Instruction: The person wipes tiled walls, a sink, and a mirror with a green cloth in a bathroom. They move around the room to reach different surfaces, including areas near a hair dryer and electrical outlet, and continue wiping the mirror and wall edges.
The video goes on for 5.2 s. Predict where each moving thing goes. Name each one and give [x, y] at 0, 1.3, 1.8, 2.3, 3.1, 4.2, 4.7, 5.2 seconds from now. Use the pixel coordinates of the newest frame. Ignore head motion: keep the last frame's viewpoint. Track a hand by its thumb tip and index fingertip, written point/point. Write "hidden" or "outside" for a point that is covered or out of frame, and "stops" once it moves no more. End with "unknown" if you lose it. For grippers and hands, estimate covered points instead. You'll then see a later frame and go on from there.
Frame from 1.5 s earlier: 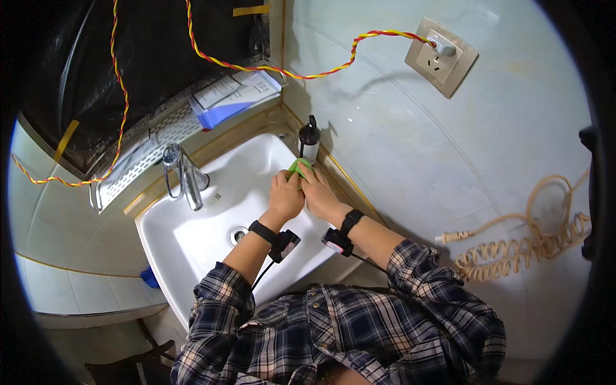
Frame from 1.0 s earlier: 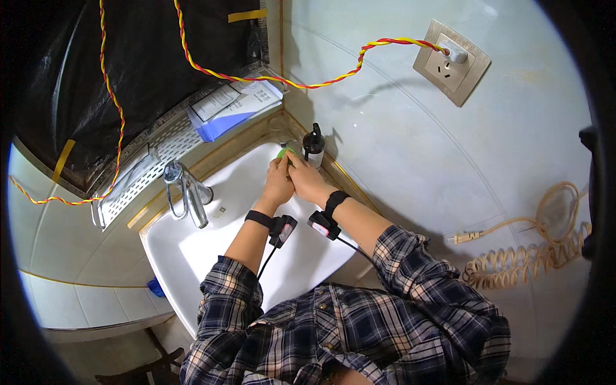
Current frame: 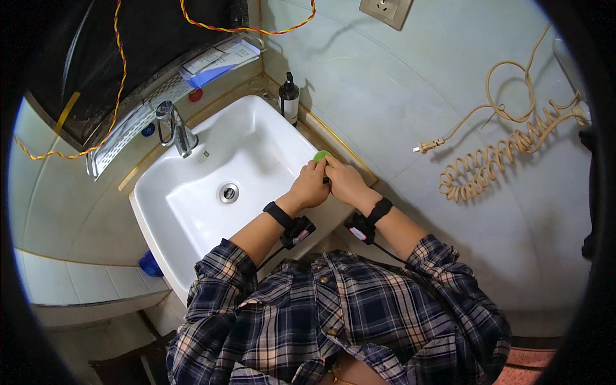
green cloth with black trim: [322, 158] [237, 201] [226, 215] [247, 208] [235, 214] [195, 218] [192, 215] [193, 209]
left hand: [326, 186]/[323, 157] [244, 217]/[237, 200] [235, 230]/[228, 215] [252, 225]/[248, 206] [238, 230]/[238, 215] [196, 227]/[197, 218] [192, 224]/[195, 215] [189, 216]/[190, 207]
right hand: [332, 180]/[327, 174] [251, 215]/[245, 206] [236, 230]/[231, 224] [256, 223]/[251, 213] [246, 226]/[239, 219] [198, 230]/[199, 226] [199, 229]/[198, 225] [199, 220]/[197, 211]

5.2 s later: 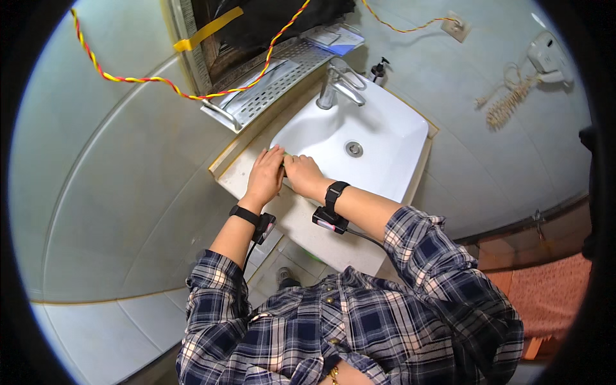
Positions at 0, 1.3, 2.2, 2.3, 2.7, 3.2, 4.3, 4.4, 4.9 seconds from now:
green cloth with black trim: [287, 159] [314, 170] [342, 188] [353, 195] [380, 187] [378, 194] [299, 204] [298, 201] [258, 166]
left hand: [281, 170]/[286, 155] [305, 180]/[312, 166] [333, 197]/[340, 187] [346, 203]/[352, 194] [375, 210]/[377, 204] [369, 218]/[375, 209] [284, 221]/[290, 206] [283, 218]/[288, 204] [255, 178]/[253, 167]
right hand: [292, 175]/[289, 164] [319, 189]/[314, 174] [348, 202]/[341, 191] [360, 208]/[353, 199] [386, 205]/[377, 196] [380, 214]/[373, 203] [304, 227]/[300, 209] [303, 225]/[298, 207] [261, 191]/[257, 177]

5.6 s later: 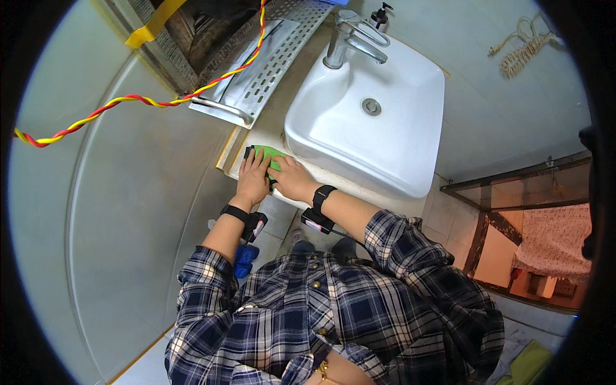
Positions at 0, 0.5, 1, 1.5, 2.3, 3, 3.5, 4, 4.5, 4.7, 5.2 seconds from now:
green cloth with black trim: [269, 159] [328, 192] [278, 171] [342, 196] [360, 217] [394, 190] [381, 230] [400, 170] [333, 141] [325, 117] [329, 98]
left hand: [264, 178]/[267, 156] [321, 213]/[330, 190] [275, 190]/[277, 167] [334, 214]/[341, 193] [354, 235]/[362, 213] [389, 224]/[393, 206] [379, 242]/[381, 234] [392, 194]/[398, 179] [335, 167]/[333, 133] [340, 158]/[333, 119] [353, 131]/[341, 102]
right hand: [276, 185]/[269, 172] [334, 216]/[328, 202] [288, 195]/[284, 184] [341, 211]/[343, 196] [367, 231]/[364, 215] [398, 200]/[393, 188] [389, 236]/[385, 232] [407, 181]/[402, 171] [343, 145]/[335, 134] [340, 123]/[332, 112] [342, 99]/[336, 95]

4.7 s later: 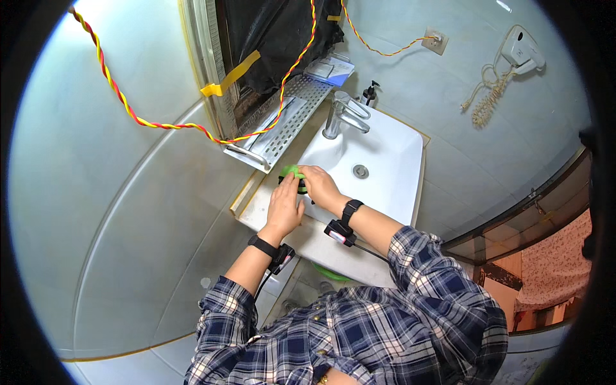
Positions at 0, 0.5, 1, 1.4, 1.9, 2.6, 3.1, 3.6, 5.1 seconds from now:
green cloth with black trim: [295, 176] [303, 162] [306, 164] [342, 90] [343, 98] [361, 118] [367, 133] [361, 126] [303, 123]
left hand: [302, 203]/[298, 178] [317, 185]/[312, 164] [321, 189]/[315, 171] [353, 122]/[351, 101] [352, 128]/[352, 105] [362, 153]/[358, 129] [370, 170]/[373, 144] [365, 157]/[371, 128] [317, 162]/[310, 131]
right hand: [305, 180]/[300, 173] [312, 163]/[309, 159] [318, 168]/[315, 167] [354, 101]/[349, 92] [354, 108]/[346, 99] [361, 137]/[356, 122] [377, 149]/[371, 136] [371, 130]/[362, 124] [313, 136]/[305, 124]

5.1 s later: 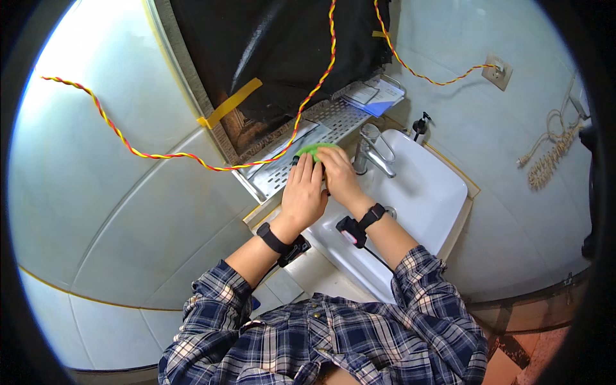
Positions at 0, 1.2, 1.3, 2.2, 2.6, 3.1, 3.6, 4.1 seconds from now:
green cloth with black trim: [315, 153] [290, 172] [285, 178] [155, 244] [188, 211] [188, 210] [141, 236] [46, 190]
left hand: [321, 192]/[318, 162] [298, 222]/[295, 187] [296, 231]/[290, 193] [206, 298]/[169, 273] [241, 274]/[210, 246] [225, 280]/[205, 246] [204, 307]/[161, 281] [150, 309]/[73, 275]
right hand: [323, 167]/[318, 154] [294, 190]/[286, 177] [290, 196]/[282, 182] [181, 268]/[157, 261] [224, 224]/[205, 218] [210, 257]/[195, 226] [176, 270]/[142, 257] [96, 231]/[40, 199]

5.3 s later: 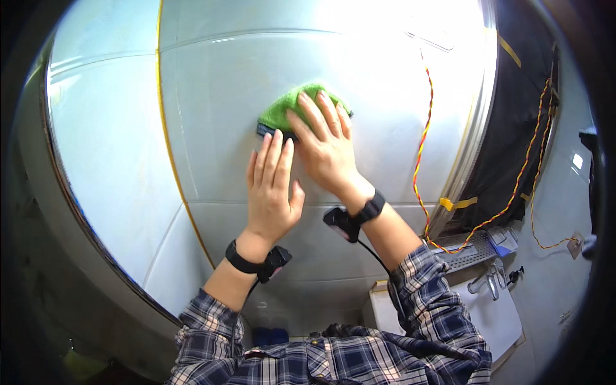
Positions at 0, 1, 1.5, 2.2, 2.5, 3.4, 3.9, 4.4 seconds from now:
green cloth with black trim: [300, 111] [236, 85] [205, 93] [232, 179] [249, 213] [242, 235] [260, 258] [278, 252]
left hand: [293, 182]/[290, 143] [233, 184]/[218, 151] [225, 195]/[206, 167] [242, 229]/[230, 202] [254, 254]/[245, 226] [256, 275]/[245, 249] [268, 292]/[259, 267] [276, 284]/[274, 262]
right hand: [301, 141]/[293, 117] [244, 122]/[221, 99] [216, 117]/[198, 105] [246, 199]/[232, 186] [258, 231]/[243, 220] [252, 252]/[244, 242] [266, 272]/[258, 263] [284, 265]/[277, 255]

